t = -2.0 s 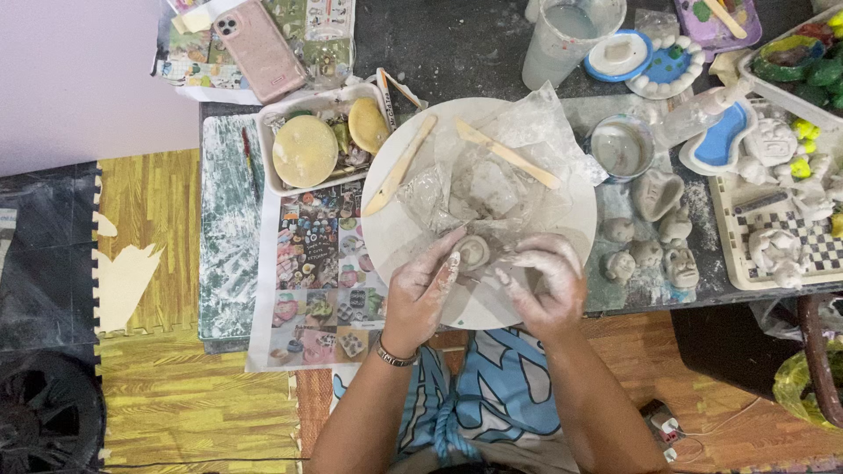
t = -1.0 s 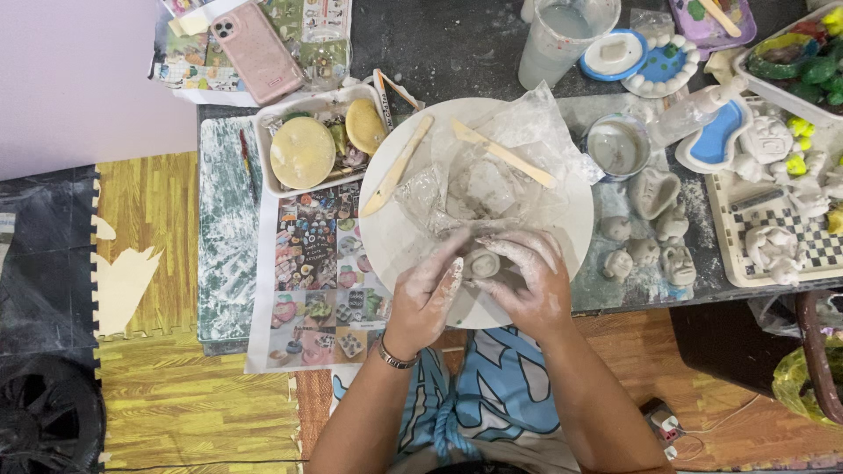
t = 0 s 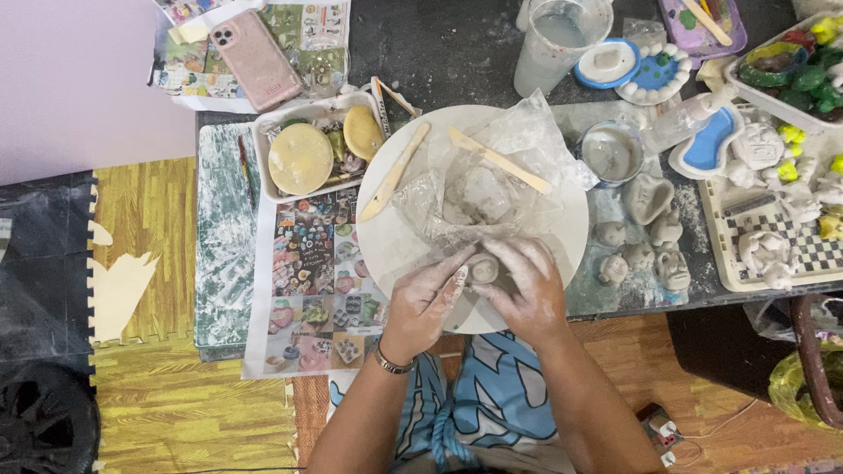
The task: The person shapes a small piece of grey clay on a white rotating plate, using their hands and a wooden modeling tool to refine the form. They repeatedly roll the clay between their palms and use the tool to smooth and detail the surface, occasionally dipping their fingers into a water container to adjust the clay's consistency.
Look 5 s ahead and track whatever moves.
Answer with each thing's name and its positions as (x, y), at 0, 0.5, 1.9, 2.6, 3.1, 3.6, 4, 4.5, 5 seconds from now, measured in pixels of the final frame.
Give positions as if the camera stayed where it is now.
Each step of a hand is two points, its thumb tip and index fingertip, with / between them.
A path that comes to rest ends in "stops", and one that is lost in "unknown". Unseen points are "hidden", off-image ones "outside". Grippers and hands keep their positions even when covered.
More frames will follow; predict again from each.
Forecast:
small round grey clay pot: (483, 270) (483, 276) (462, 270) (462, 271) (498, 289) (495, 283) stops
wooden modeling tool: (499, 161) (499, 161) (499, 161) (499, 161) (499, 161) (499, 161) (489, 160) (501, 175) (454, 204)
left hand: (462, 278)/(468, 248) (460, 279)/(468, 258) (446, 264)/(458, 244) (441, 265)/(451, 237) (439, 264)/(447, 236) (435, 259)/(451, 238) (425, 247)/(420, 227) (463, 235)/(413, 165) (464, 234)/(419, 160)
right hand: (470, 287)/(487, 240) (473, 288)/(482, 253) (473, 292)/(471, 265) (471, 290)/(463, 261) (506, 311)/(514, 278) (528, 213)/(535, 181) (509, 187)/(527, 152) (561, 175)/(540, 158) (510, 193)/(513, 188)

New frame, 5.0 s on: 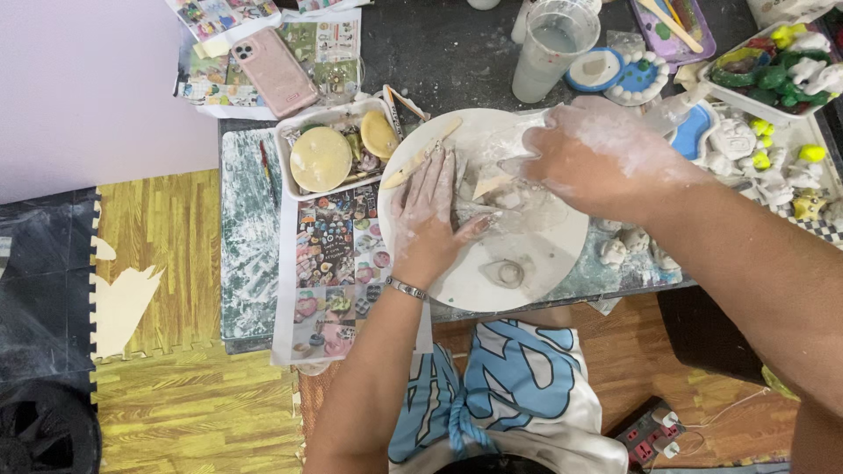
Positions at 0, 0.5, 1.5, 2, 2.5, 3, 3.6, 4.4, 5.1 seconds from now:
wooden modeling tool: (501, 180) hidden hidden (483, 204) (502, 205) (490, 194) (502, 188) (515, 182) (499, 159)
clear plastic bag of grey clay: (501, 187) (521, 160) (520, 145) (514, 176) (515, 172) (505, 166) (508, 178) (510, 185) (503, 184)
left hand: (489, 223)/(448, 155) (465, 206)/(452, 155) (484, 227)/(452, 162) (483, 227)/(452, 156) (491, 222)/(452, 156) (493, 223)/(452, 155) (465, 205)/(454, 155) (494, 225)/(455, 158) (492, 224)/(453, 159)
right hand: (541, 176)/(541, 173) (496, 232)/(499, 229) (462, 183)/(472, 197) (502, 245)/(507, 227) (538, 225)/(540, 217) (527, 195)/(527, 202) (466, 239)/(472, 224) (544, 197)/(539, 173) (519, 180)/(498, 167)

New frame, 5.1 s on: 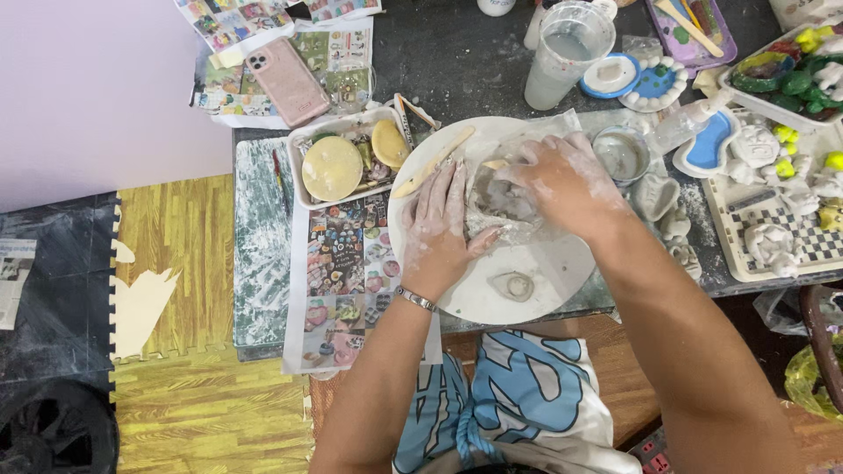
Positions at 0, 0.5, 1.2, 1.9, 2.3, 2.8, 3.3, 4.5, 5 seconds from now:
wooden modeling tool: (506, 166) (518, 182) (535, 206) stops
clear plastic bag of grey clay: (510, 191) (511, 185) (508, 186) (496, 194) (497, 204) (509, 190) (513, 193) (510, 208) (510, 206)
pink smartphone: (286, 83) (286, 83) (286, 83) (286, 83) (280, 78) (284, 62) (286, 58) (288, 74) (288, 72)
small lump of grey clay: hidden hidden (527, 173) (495, 205) (494, 217) (496, 199) (501, 202) (500, 224) (500, 224)
left hand: (498, 232)/(459, 166) (499, 235)/(459, 166) (498, 233)/(458, 165) (259, 125)/(253, 126) (293, 77)/(255, 86) (312, 71)/(252, 70) (307, 66)/(261, 66) (308, 94)/(260, 64) (308, 91)/(260, 65)
right hand: (526, 187)/(504, 174) (521, 193)/(532, 159) (534, 169)/(526, 162) (512, 207)/(509, 201) (507, 217)/(506, 215) (499, 203)/(502, 204) (502, 206)/(507, 210) (504, 230)/(501, 224) (501, 230)/(503, 235)

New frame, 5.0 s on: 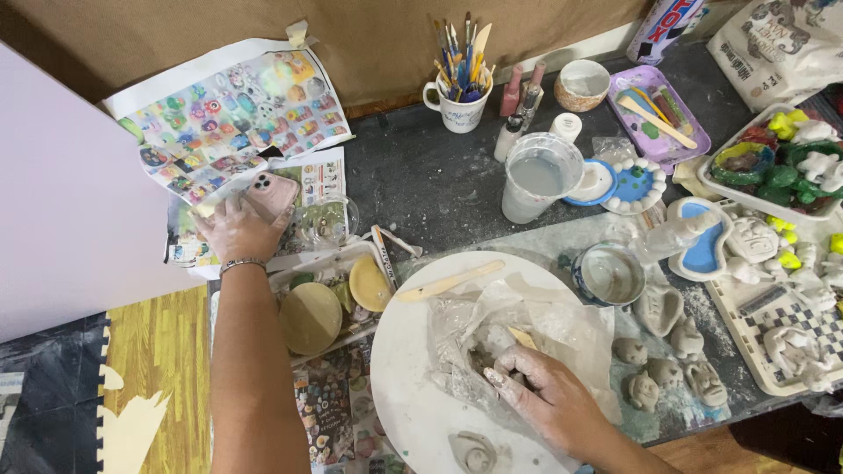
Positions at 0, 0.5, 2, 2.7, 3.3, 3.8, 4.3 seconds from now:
clear plastic bag of grey clay: (510, 346) (509, 342) (494, 332) stops
white round rotating plate: (483, 367) (483, 367) (483, 367) (474, 369) (477, 373) (474, 372) (460, 401)
pink smartphone: (266, 204) (267, 205) (260, 248) stops
small lump of grey clay: (501, 371) (506, 374) (522, 389) (539, 431) (541, 423) (534, 412) outside
left hand: (288, 217)/(239, 196) (286, 217)/(237, 197) (334, 383)/(319, 363) outside/(447, 423) outside/(474, 442) outside/(479, 442) outside
right hand: (503, 383)/(505, 382) (508, 383)/(509, 378) (517, 397)/(497, 381) (533, 439)/(530, 408) (539, 421)/(539, 409) (534, 412)/(531, 402) outside

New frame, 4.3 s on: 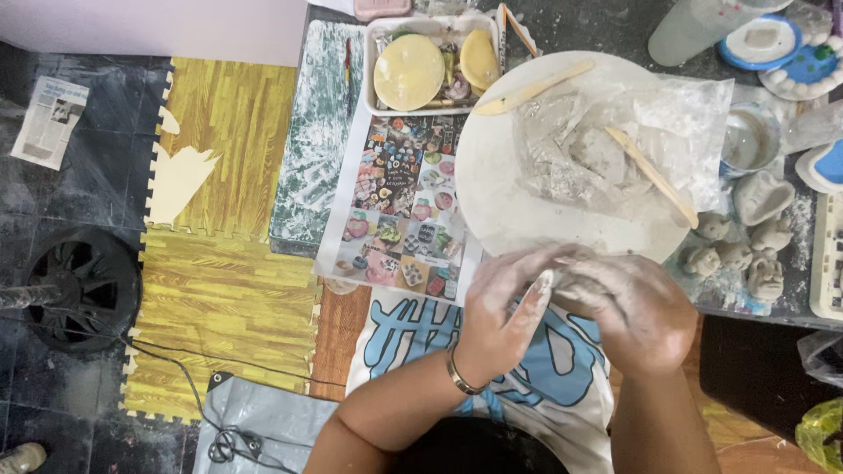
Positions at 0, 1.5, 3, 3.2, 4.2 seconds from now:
small lump of grey clay: (558, 274) (563, 234) (589, 240) (565, 245) hidden
left hand: (544, 291)/(552, 257) (553, 220)/(568, 223) (579, 261)/(585, 226) (585, 244)/(557, 208) (667, 273)/(651, 158)
right hand: (573, 276)/(579, 267) (561, 269)/(578, 208) (609, 223)/(570, 208) (656, 214)/(621, 176) (643, 177)/(608, 156)

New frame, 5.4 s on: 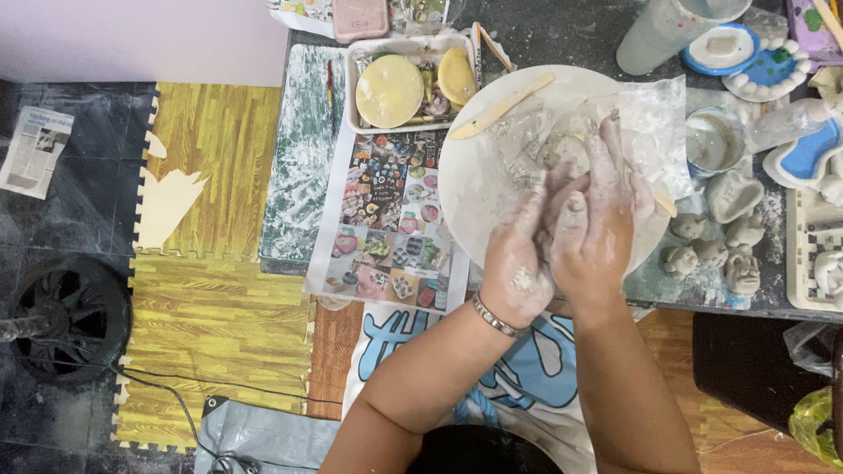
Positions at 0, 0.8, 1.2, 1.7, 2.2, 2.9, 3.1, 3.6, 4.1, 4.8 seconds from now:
wooden modeling tool: (656, 198) (656, 198) (656, 198) (656, 198) (656, 198) (656, 198) (656, 198) (656, 198) (577, 190) (587, 205)
clear plastic bag of grey clay: (580, 145) (580, 145) (579, 158) (578, 151) (575, 158) (579, 160) (587, 159) (580, 157) (580, 168) (587, 171)
left hand: (534, 195)/(566, 174) (486, 176)/(511, 168) (542, 194)/(537, 178) (550, 199)/(549, 184) (561, 221)/(561, 205) (572, 222)/(568, 182) (577, 218)/(571, 170) (574, 213)/(559, 156) (572, 216)/(550, 149) (575, 217)/(544, 138)
right hand: (575, 194)/(591, 133) (589, 198)/(626, 153) (562, 225)/(581, 179) (583, 203)/(591, 197) (585, 217)/(594, 198) (604, 212)/(601, 200) (609, 212)/(602, 200) (583, 225)/(585, 217) (618, 232)/(638, 219) (616, 248)/(637, 232)

